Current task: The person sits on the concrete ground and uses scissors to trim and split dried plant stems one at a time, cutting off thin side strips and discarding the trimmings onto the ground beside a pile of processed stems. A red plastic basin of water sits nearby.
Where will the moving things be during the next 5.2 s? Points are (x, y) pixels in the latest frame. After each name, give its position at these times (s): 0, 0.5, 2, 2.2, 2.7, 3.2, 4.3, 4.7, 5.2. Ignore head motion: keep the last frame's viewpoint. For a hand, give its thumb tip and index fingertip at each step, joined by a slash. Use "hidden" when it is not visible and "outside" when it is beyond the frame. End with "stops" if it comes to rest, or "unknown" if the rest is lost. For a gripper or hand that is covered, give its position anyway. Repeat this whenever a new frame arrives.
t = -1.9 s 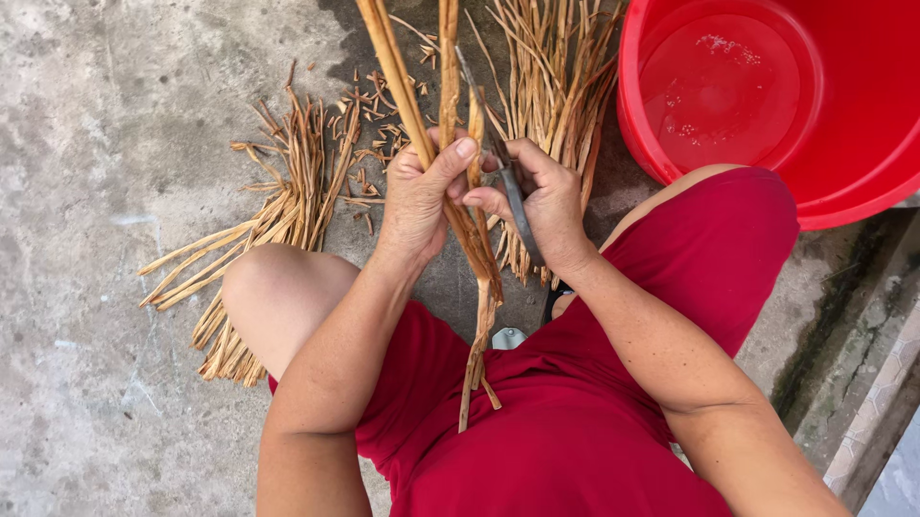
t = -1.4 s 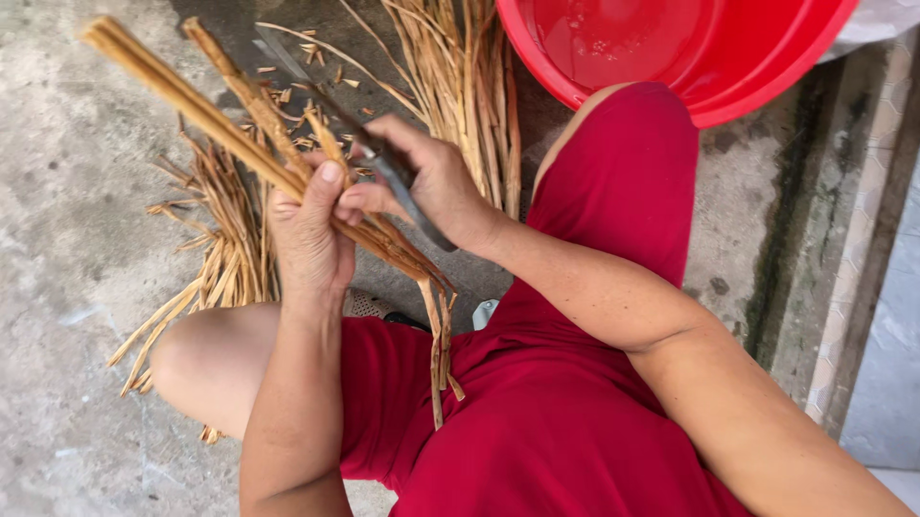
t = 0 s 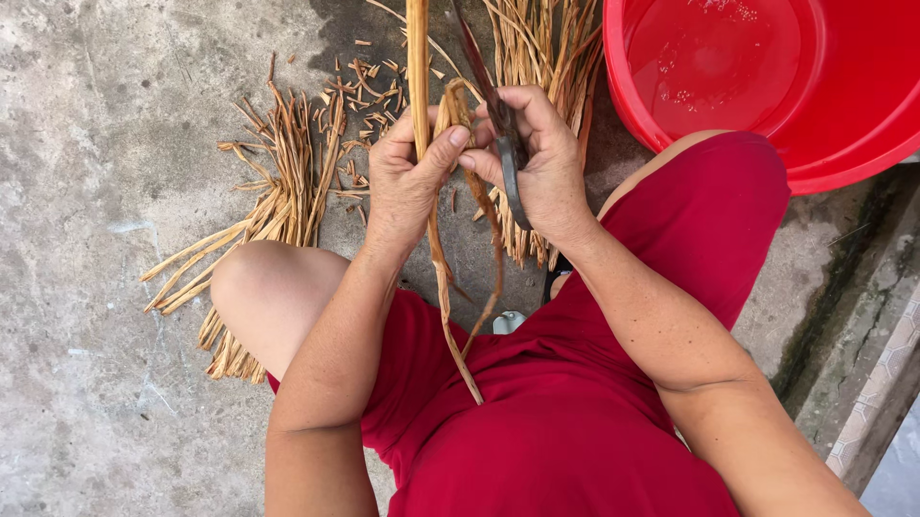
dark metal scissors: (502, 126) (470, 148) (461, 141) (463, 145) (467, 144) (504, 103) (598, 34) (595, 41) (523, 82)
pair of dried plant stems: (436, 158) (412, 167) (406, 166) (409, 167) (412, 168) (439, 147) (521, 107) (522, 124) (471, 135)
left hand: (461, 135)/(462, 118) (424, 123)/(423, 114) (415, 121)/(406, 118) (420, 124)/(409, 119) (432, 131)/(421, 127) (458, 103)/(452, 89) (521, 105)/(534, 105) (494, 95)/(518, 114) (495, 125)/(488, 100)
right hand: (460, 157)/(486, 108) (443, 212)/(469, 117) (435, 203)/(456, 113) (437, 205)/(459, 117) (436, 198)/(459, 124) (480, 150)/(488, 104) (542, 68)/(569, 23) (540, 82)/(561, 46) (492, 124)/(509, 91)

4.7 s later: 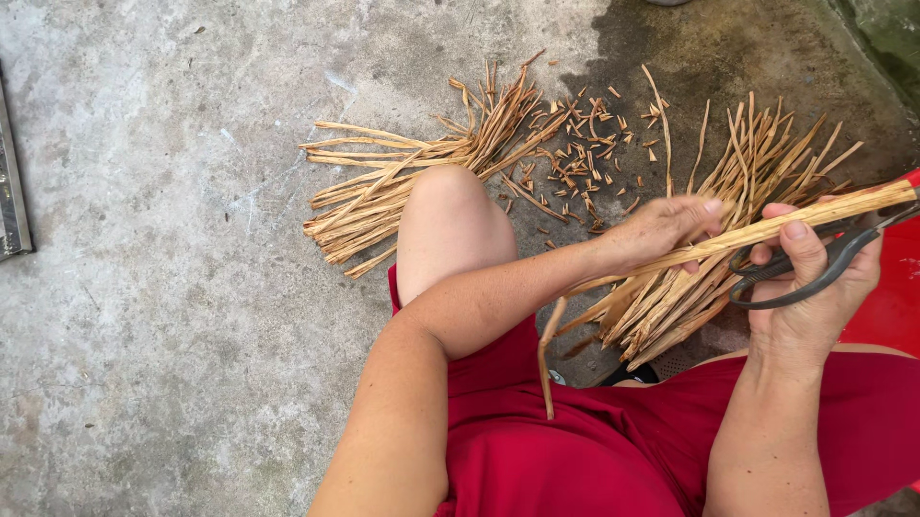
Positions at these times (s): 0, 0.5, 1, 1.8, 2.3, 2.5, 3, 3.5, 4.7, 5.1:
dark metal scissors: (867, 227) (771, 212) (804, 214) (820, 225) (781, 206) (728, 215) (701, 226) (697, 216) stops
pair of dried plant stems: (726, 241) (687, 218) (682, 221) (688, 236) (643, 230) (640, 222) (642, 226) (647, 226) (649, 235) (647, 233)
left hand: (717, 203)/(718, 232) (721, 225)/(727, 204) (709, 217)/(703, 208) (714, 242)/(714, 227) (677, 193)/(678, 186) (675, 181)/(669, 169) (678, 174)/(685, 172) (681, 176)/(679, 177) (674, 171)/(670, 177) (678, 183)/(670, 188)
right hand: (787, 223)/(825, 209) (714, 222)/(749, 209) (732, 214)/(781, 196) (747, 221)/(800, 204) (709, 222)/(760, 192) (659, 237)/(727, 190) (644, 244)/(698, 199) (636, 243)/(700, 194) (637, 246)/(688, 202) (642, 238)/(688, 198)

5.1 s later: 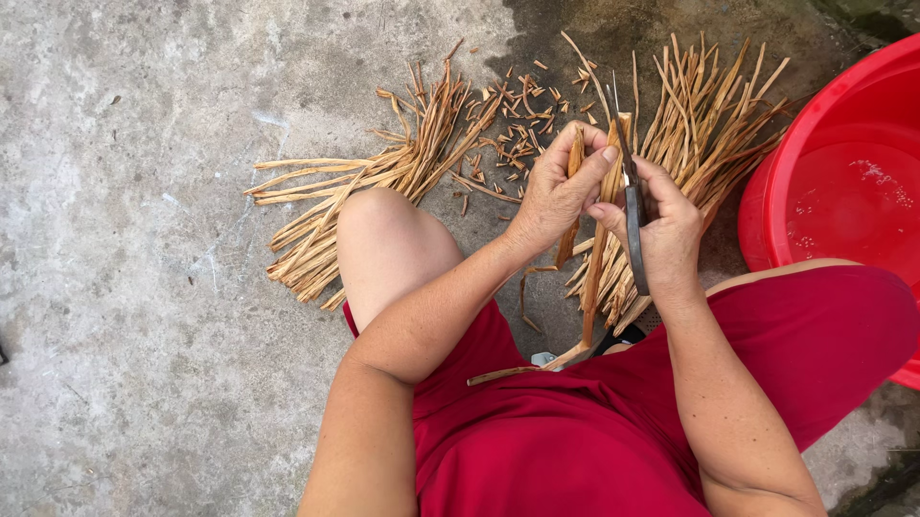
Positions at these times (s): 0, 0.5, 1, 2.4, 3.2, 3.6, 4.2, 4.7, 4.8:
dark metal scissors: (630, 172) (643, 167) (632, 161) (648, 248) (716, 201) (765, 192) (674, 182) (627, 178) (622, 179)
pair of long thin dried stems: hidden hidden hidden hidden hidden (464, 175) (463, 118) (476, 95) (493, 112)
left hand: (608, 150)/(603, 155) (599, 142)/(594, 146) (683, 281)/(661, 247) (482, 140)/(470, 98) (444, 180)/(445, 154) (456, 182)/(448, 174) (478, 104)/(478, 110) (504, 85)/(507, 80) (528, 105)/(530, 96)
right hand: (589, 209)/(623, 160) (606, 187)/(623, 168) (646, 171)/(603, 183) (636, 255)/(656, 244) (682, 241)/(711, 202) (722, 233)/(757, 192) (648, 221)/(677, 174) (601, 229)/(629, 164) (599, 232)/(627, 167)

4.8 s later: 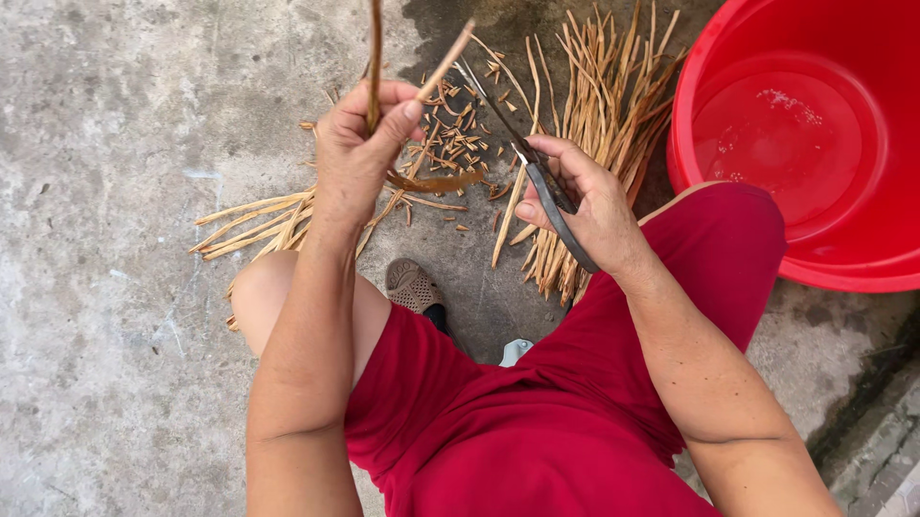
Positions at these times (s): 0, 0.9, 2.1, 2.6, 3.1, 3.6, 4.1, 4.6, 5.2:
dark metal scissors: (528, 155) (603, 100) (557, 113) (552, 175) (487, 270) (579, 145) (525, 156) (516, 154) (516, 157)
pair of long thin dried stems: (385, 118) (425, 133) (565, 106) (522, 225) (450, 208) (419, 187) (472, 200) (489, 207) (491, 209)
left hand: (415, 104)/(417, 95) (438, 137)/(452, 131) (514, 132)/(515, 86) (470, 93)/(497, 97) (389, 46)/(407, 26) (378, 76)/(384, 65) (469, 126)/(483, 118) (486, 138)/(491, 132) (486, 137)/(496, 140)
right hand: (518, 210)/(531, 143) (576, 147)/(596, 91) (534, 151)/(546, 126) (491, 223)/(494, 188) (487, 286)/(467, 254) (550, 179)/(571, 131) (497, 204)/(528, 140) (491, 200)/(519, 140) (492, 200)/(513, 149)

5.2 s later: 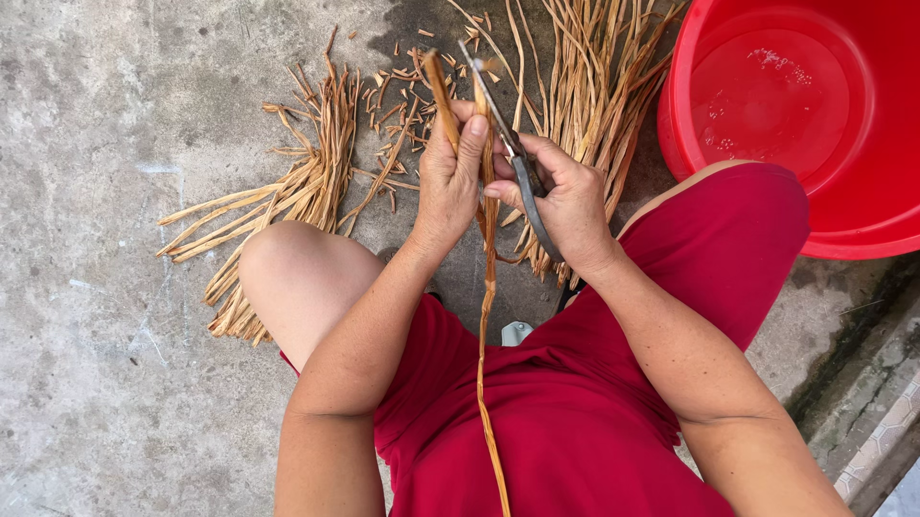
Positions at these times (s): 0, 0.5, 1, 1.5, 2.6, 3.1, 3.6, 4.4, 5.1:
dark metal scissors: (512, 144) (575, 113) (592, 101) (533, 135) (514, 143) (605, 107) (775, 123) (718, 111) (662, 94)
pair of long thin dried stems: (487, 201) (488, 207) (509, 204) (490, 203) (491, 209) (422, 214) (402, 166) hidden hidden
left hand: (479, 123)/(489, 125) (517, 150)/(517, 147) (505, 145)/(520, 144) (489, 131)/(476, 130) (491, 135)/(479, 139) (436, 101)/(424, 112) (518, 54)/(505, 62) (512, 174)/(538, 160) (347, 192)/(330, 181)
right hand: (488, 192)/(508, 134) (531, 148)/(560, 104) (541, 137)/(572, 98) (489, 189)/(534, 117) (480, 188)/(508, 138) (569, 110)/(573, 105) (812, 85)/(772, 102) (722, 95)/(703, 99) (624, 120)/(628, 119)

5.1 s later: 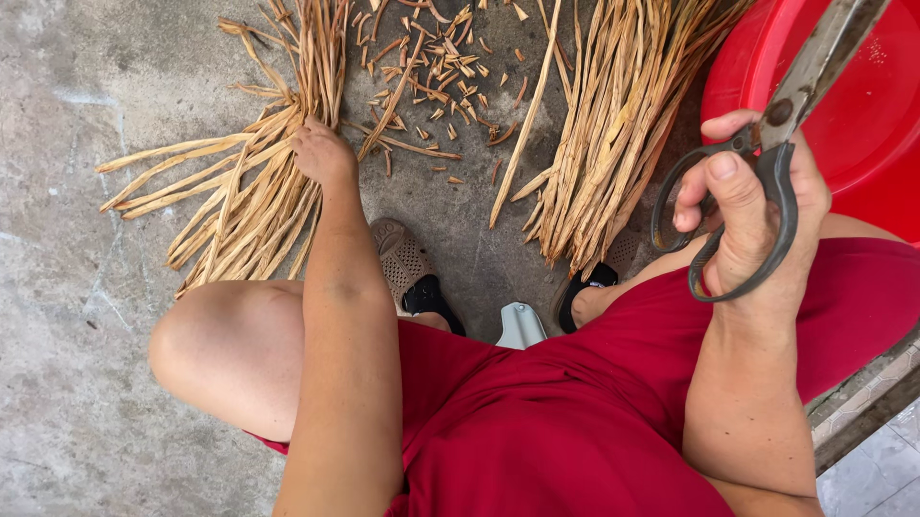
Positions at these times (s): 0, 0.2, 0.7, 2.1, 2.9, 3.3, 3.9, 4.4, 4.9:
dark metal scissors: (776, 122) (773, 121) (759, 124) (614, 141) (617, 124) (624, 122) (575, 120) (563, 167) (565, 162)
pair of flat dried stems: hidden hidden (337, 104) (559, 116) (447, 128) (426, 122) (579, 246) (531, 180) (472, 152)
left hand: (330, 139)/(309, 123) (330, 147)/(313, 131) (344, 110)/(334, 106) (532, 138)/(543, 100) (435, 147)/(440, 113) (415, 138)/(420, 106) (651, 368)/(653, 317) (466, 42)/(517, 46) (473, 70)/(470, 29)
right hand: (719, 151)/(716, 139) (715, 152)/(712, 138) (702, 152)/(699, 137) (566, 201)/(603, 137) (566, 176)/(595, 123) (574, 165)/(592, 136) (543, 170)/(534, 143) (525, 205)/(534, 174) (530, 191)/(558, 137)

